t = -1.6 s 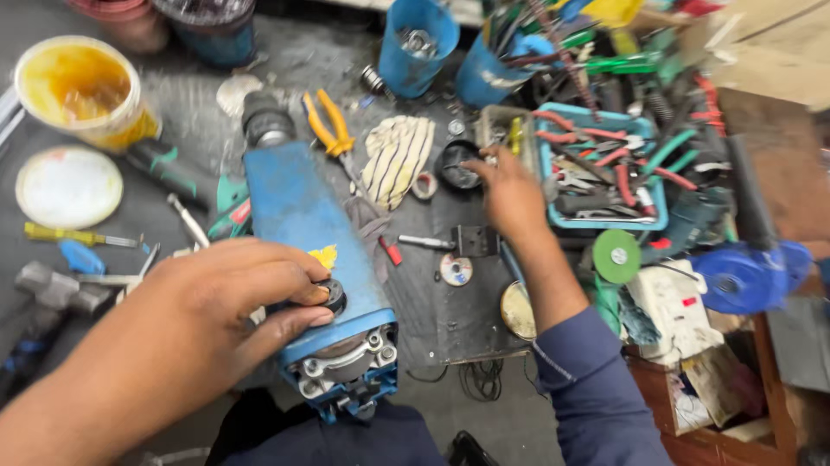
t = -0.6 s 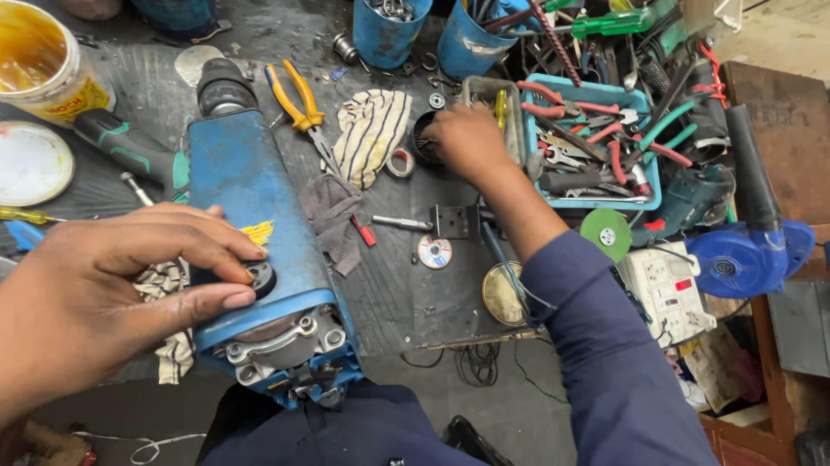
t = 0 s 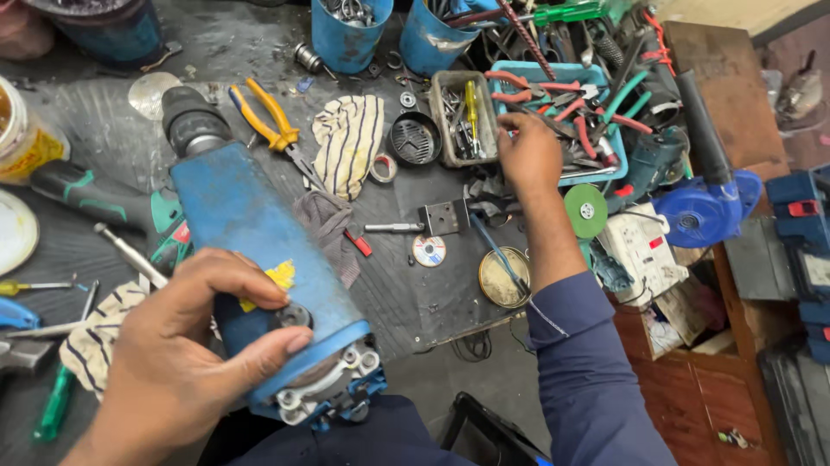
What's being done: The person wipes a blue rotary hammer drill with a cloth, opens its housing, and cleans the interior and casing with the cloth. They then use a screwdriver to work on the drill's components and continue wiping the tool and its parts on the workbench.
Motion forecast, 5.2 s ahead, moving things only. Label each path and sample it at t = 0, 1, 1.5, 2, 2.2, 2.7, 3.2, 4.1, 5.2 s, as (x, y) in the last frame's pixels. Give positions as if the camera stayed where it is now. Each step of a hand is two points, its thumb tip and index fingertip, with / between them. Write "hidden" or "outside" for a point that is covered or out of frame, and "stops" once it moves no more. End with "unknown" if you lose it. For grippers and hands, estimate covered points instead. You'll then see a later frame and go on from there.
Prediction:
blue rotary hammer drill: (257, 259) (274, 298) (274, 298) (274, 298) (303, 306) (281, 311) (256, 323) (281, 360) (280, 308)
large metal hex key: hidden (370, 143) (229, 313) (247, 310) (289, 292) (254, 301) (278, 250) (242, 345) (214, 272)
round black screw cap: (294, 318) (206, 373) (226, 413) (254, 430) (271, 458) (270, 441) (266, 443) (283, 452) (276, 331)
left hand: (298, 344)/(275, 302) (276, 244)/(313, 122) (188, 227)/(244, 215) (252, 231)/(290, 230) (311, 314)/(295, 294) (86, 267)/(225, 221) (345, 174)/(357, 237) (93, 345)/(203, 292) (207, 212)/(210, 226)
right hand: (498, 131)/(500, 118) (375, 181)/(402, 176) (350, 426)/(432, 377) outside/(395, 362) (222, 449)/(358, 323) (240, 434)/(354, 327) (236, 434)/(353, 323) (299, 446)/(396, 354) (368, 369)/(376, 327)

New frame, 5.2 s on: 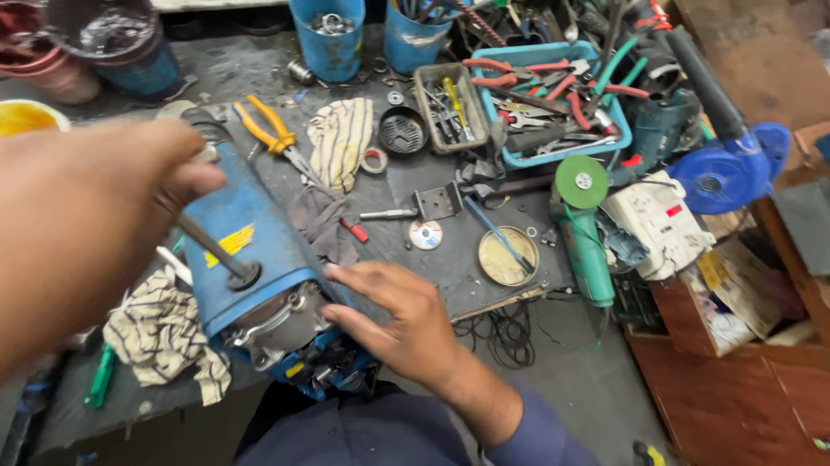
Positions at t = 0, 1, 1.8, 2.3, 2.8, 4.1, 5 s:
blue rotary hammer drill: (249, 256) (254, 244) (265, 236) (283, 234) (285, 236) (286, 235) (281, 261)
large metal hex key: (192, 227) (189, 221) (190, 221) (181, 211) (173, 201) (189, 170) hidden
round black screw cap: (244, 274) (250, 303) (236, 280) (207, 310) (230, 275) (236, 270) hidden
left hand: (178, 171)/(189, 190) (139, 166)/(190, 165) (122, 139)/(195, 145) (208, 198)/(202, 212) (84, 145)/(161, 129) (153, 110)/(178, 191) (180, 139)/(184, 149)
right hand: (337, 316)/(340, 275) (377, 356)/(352, 283) (382, 324)/(351, 270) (381, 310)/(351, 266) (375, 302)/(353, 263) (368, 294)/(351, 263) (304, 249)/(252, 255)

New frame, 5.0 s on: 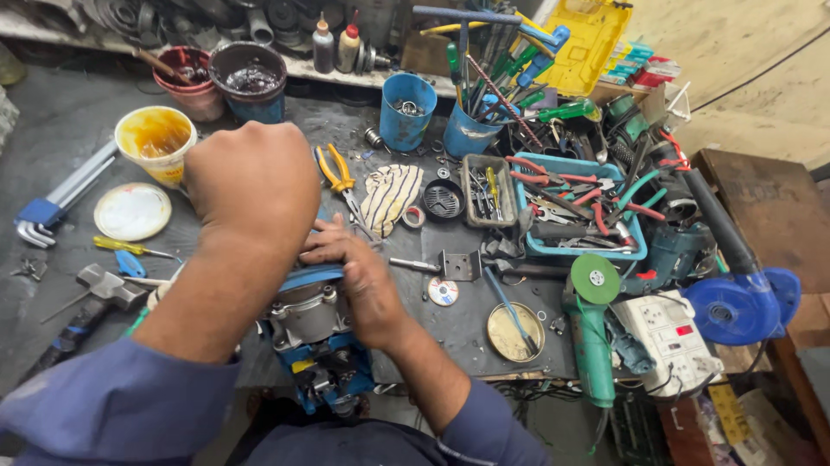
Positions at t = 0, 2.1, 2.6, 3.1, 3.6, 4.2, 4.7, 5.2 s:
blue rotary hammer drill: (309, 287) (275, 262) (330, 267) (369, 267) stops
right hand: (354, 258)/(308, 257) (690, 345)/(712, 329) (362, 384)/(381, 332) (378, 378)/(378, 356) (384, 375)/(382, 362) (383, 373)/(385, 358) (373, 375)/(373, 353) (376, 372)/(375, 358)

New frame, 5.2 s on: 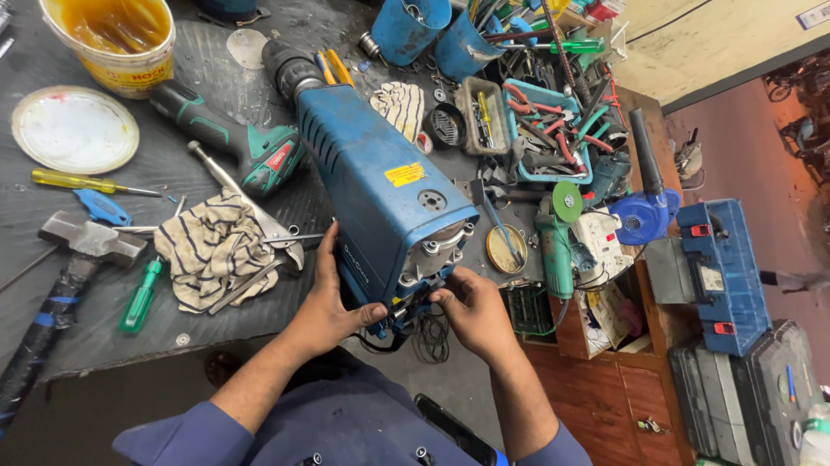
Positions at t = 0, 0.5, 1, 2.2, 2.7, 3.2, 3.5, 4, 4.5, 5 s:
blue rotary hammer drill: (379, 192) (384, 191) (382, 192) (384, 191) (379, 190) (375, 189) (362, 213) (360, 219) (367, 207) (345, 198)
left hand: (398, 306)/(336, 209) (398, 316)/(335, 208) (401, 319)/(336, 207) (373, 289)/(343, 211) (366, 265)/(356, 213) (376, 228)/(383, 209) (374, 238)/(348, 223) (360, 240)/(342, 218) (373, 231)/(365, 203) (407, 280)/(365, 200)
right hand: (433, 292)/(429, 281) (433, 292)/(434, 284) (434, 293)/(435, 286) (435, 292)/(428, 275) (430, 290)/(432, 271) (430, 289)/(430, 262) (420, 294)/(411, 287) (406, 291)/(392, 284) (399, 282)/(392, 278) (402, 278)/(387, 275)

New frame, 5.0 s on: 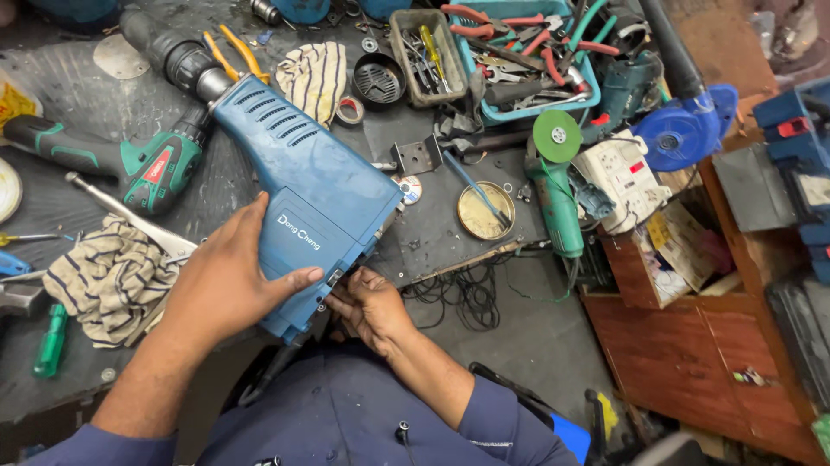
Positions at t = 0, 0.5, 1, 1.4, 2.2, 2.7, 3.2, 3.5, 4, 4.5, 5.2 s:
left hand: (317, 276)/(254, 192) (334, 280)/(256, 188) (326, 281)/(258, 188) (334, 277)/(261, 191) (340, 274)/(260, 194) (346, 274)/(262, 195) (348, 272)/(263, 194) (343, 274)/(259, 191) (348, 267)/(264, 195) (172, 234)/(250, 206) (154, 283)/(217, 231)
right hand: (350, 267)/(335, 266) (347, 267)/(343, 276) (352, 269)/(333, 270) (348, 274)/(339, 280) (350, 271)/(334, 276) (348, 271)/(337, 278) (348, 271)/(343, 282) (350, 272)/(339, 280) (350, 267)/(342, 277) (345, 268)/(350, 278) (350, 265)/(341, 273)

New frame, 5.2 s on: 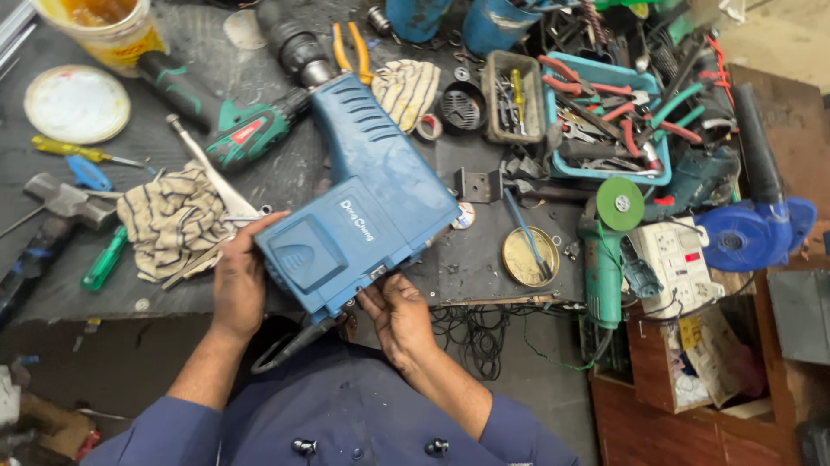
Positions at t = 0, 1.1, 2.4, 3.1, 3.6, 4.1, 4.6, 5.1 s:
blue rotary hammer drill: (370, 192) (416, 171) (381, 176) (377, 187) (365, 167) (324, 168) (273, 189) (299, 241)
left hand: (225, 230)/(286, 201) (319, 180)/(378, 150) (327, 209)/(344, 191) (403, 179)/(338, 192) (341, 154)/(349, 162) (271, 136)/(339, 150) (294, 154)/(333, 166) unknown
right hand: (388, 270)/(377, 275) (454, 234)/(433, 222) (427, 258)/(400, 263) (406, 264)/(399, 266) (410, 256)/(419, 252) (371, 293)/(386, 240) (479, 311)/(469, 296) (652, 319)/(662, 324)

